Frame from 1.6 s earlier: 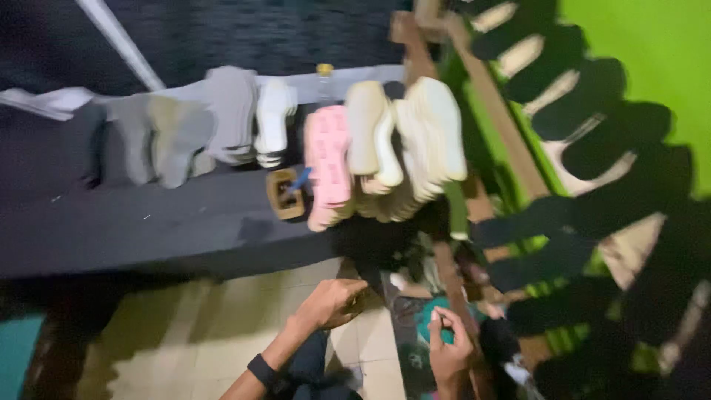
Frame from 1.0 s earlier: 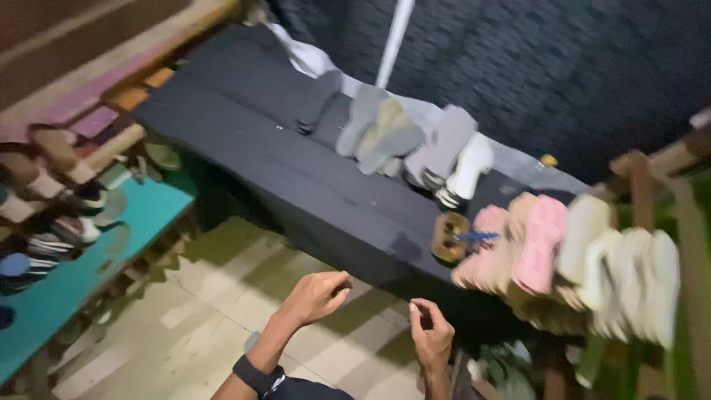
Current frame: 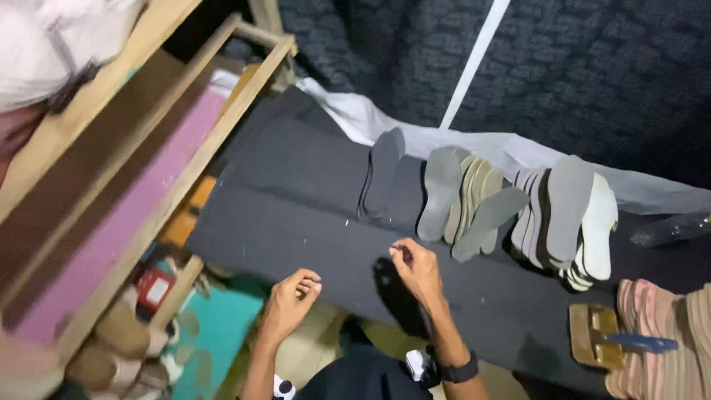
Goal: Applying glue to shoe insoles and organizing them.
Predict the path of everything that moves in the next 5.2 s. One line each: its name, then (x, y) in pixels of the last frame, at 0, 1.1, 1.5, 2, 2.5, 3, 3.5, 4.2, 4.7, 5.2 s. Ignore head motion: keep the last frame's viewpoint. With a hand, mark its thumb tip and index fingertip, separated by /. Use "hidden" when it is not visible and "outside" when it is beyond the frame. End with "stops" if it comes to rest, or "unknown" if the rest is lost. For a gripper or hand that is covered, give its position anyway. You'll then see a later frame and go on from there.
dark gray insole: (383, 170) (381, 167) (384, 169) (386, 253) (413, 348) (463, 377) (505, 358) (491, 349) stops
blue-handled glue brush: (631, 341) (631, 341) (631, 341) (631, 341) (631, 341) (631, 341) (631, 341) (623, 347) (641, 347) (689, 380)
left hand: (316, 284)/(315, 278) (381, 177)/(369, 163) (377, 180)/(377, 170) (372, 255)/(377, 240) (379, 370)/(382, 332) (430, 392)/(441, 357) (482, 376)/(485, 336) (485, 363)/(481, 328) (488, 361)/(480, 328) (482, 362)/(475, 325)
right hand: (393, 250)/(396, 247) (380, 164)/(394, 159) (386, 164)/(403, 153) (426, 232)/(426, 220) (464, 364)/(466, 351) outside/(528, 395) (573, 397)/(597, 375) (635, 348)/(631, 349) (653, 355)/(654, 348) (704, 376)/(706, 373)

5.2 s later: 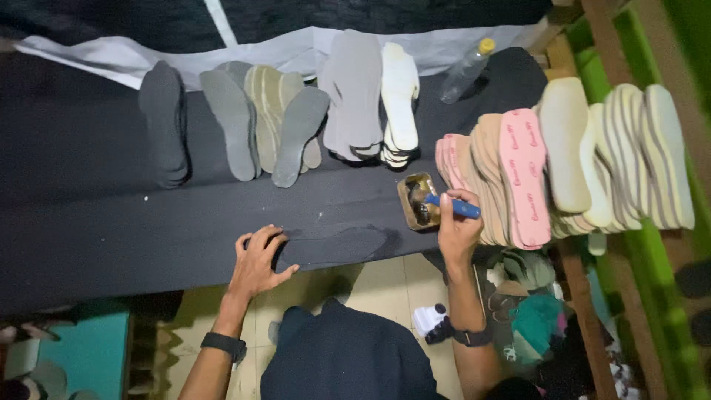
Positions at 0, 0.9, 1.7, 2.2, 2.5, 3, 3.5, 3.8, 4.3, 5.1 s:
blue-handled glue brush: (447, 204) (367, 243) (375, 240) (380, 241) (350, 240) (356, 236) (378, 222) (355, 224) (342, 227) (360, 229)
left hand: (296, 268)/(283, 238) (282, 270)/(277, 242) (287, 272)/(281, 243) (283, 277)/(274, 248) stops
right hand: (444, 198)/(449, 194) (351, 244)/(359, 243) (362, 240)/(364, 241) (366, 237)/(371, 242) (337, 243)/(348, 238) (344, 240)/(359, 235) (367, 226)/(379, 231) (345, 230)/(358, 226) (332, 232)/(346, 228) (350, 233)/(364, 231)

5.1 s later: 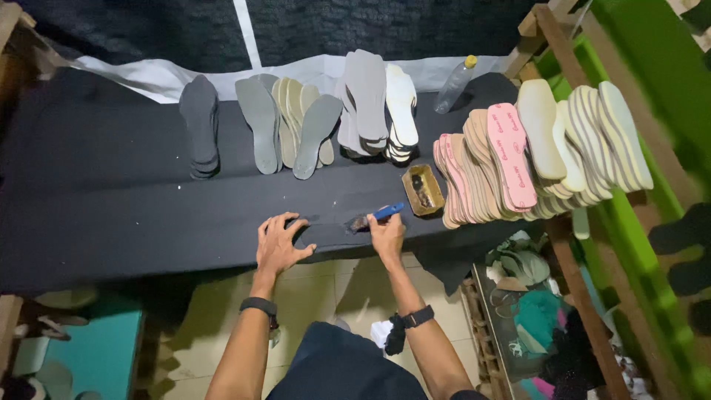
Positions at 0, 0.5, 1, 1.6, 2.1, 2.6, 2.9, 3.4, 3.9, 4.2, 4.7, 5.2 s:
blue-handled glue brush: (377, 216) (403, 216) (421, 215) (419, 215) (377, 224) (370, 224) (392, 226) (367, 231) (368, 229) (394, 230) (380, 231) (417, 214)
right hand: (370, 215)/(382, 213) (394, 215)/(405, 215) (411, 214)/(422, 220) (411, 213)/(421, 219) (368, 225)/(379, 223) (363, 223)/(373, 220) (383, 226)/(392, 226) (359, 230)/(368, 228) (362, 228)/(370, 225) (385, 230)/(393, 229) (373, 230)/(381, 227) (408, 214)/(419, 217)

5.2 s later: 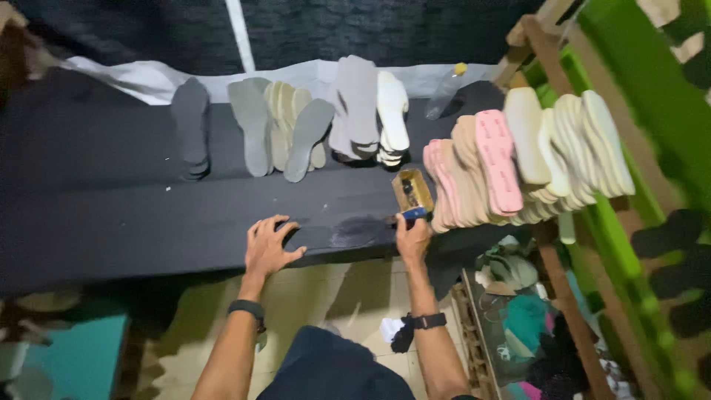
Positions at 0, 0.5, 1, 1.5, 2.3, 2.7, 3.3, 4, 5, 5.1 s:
blue-handled glue brush: (408, 216) (436, 188) (450, 172) (433, 185) (353, 216) (311, 224) (301, 225) (317, 220) (341, 223) (335, 220)
left hand: (304, 251)/(296, 228) (306, 253)/(297, 228) (306, 251)/(298, 227) (306, 251)/(297, 227) (299, 241)/(289, 219) (291, 249)/(261, 213) (279, 250)/(252, 214) (281, 246)/(253, 210) (318, 246)/(287, 209) (309, 241)/(278, 207)
right hand: (398, 216)/(409, 218) (436, 182)/(441, 188) (444, 169)/(452, 174) (429, 178)/(439, 182) (351, 213)/(357, 213) (307, 221)/(315, 222) (295, 221)/(307, 222) (310, 220)/(322, 225) (332, 223)/(341, 227) (322, 217)/(328, 222)

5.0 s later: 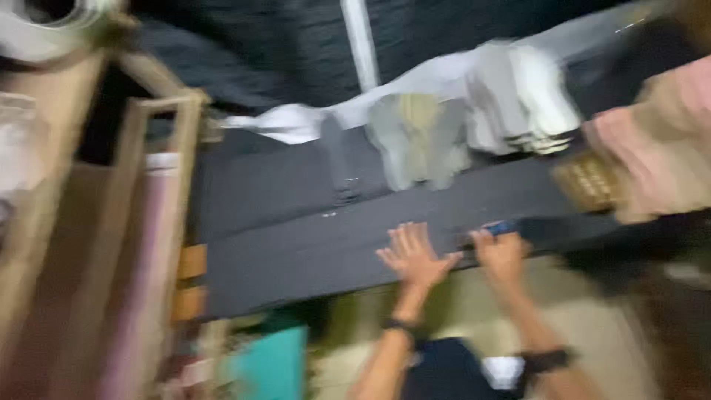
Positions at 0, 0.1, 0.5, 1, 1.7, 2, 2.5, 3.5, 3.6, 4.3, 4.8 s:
blue-handled glue brush: (487, 231) (478, 229) (465, 246) (463, 240) (468, 238) (479, 233) (479, 222) (500, 231) (516, 228) (490, 237) (487, 242)
left hand: (460, 257)/(417, 223) (447, 252)/(406, 221) (427, 266)/(394, 232) (434, 266)/(395, 234) (438, 262)/(402, 230) (438, 261)/(399, 232) (442, 258)/(403, 228) stops
right hand: (477, 232)/(486, 235) (464, 228)/(469, 231) (464, 240)/(469, 241) (459, 237)/(467, 237) (467, 233)/(475, 232) (473, 231)/(482, 229) (473, 219)/(479, 216) (496, 230)/(502, 228) (510, 225)/(516, 226) (485, 235)/(491, 235) (480, 239)/(487, 240)

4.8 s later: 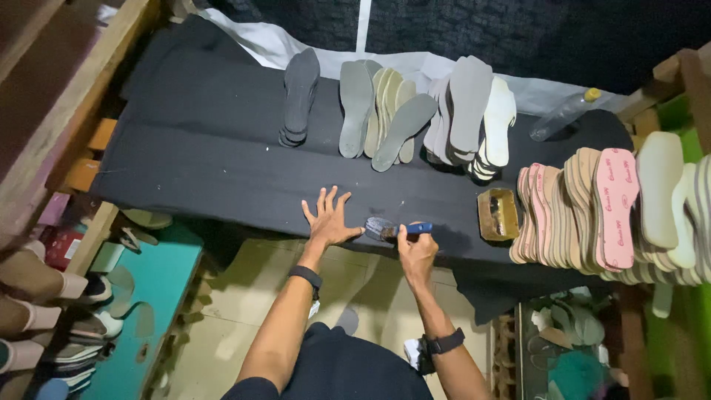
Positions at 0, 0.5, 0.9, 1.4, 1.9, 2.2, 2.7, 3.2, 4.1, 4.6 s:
blue-handled glue brush: (407, 230) (400, 227) (391, 223) (389, 227) (389, 231) (409, 242) (432, 237) (414, 230) (438, 241) (442, 245)
right hand: (402, 225)/(407, 228) (396, 224)/(403, 226) (386, 221)/(392, 222) (385, 225)/(390, 227) (384, 229)/(391, 230) (405, 241)/(410, 243) (426, 236)/(431, 238) (410, 227)/(414, 230) (433, 235)/(438, 239) (438, 240)/(443, 244)

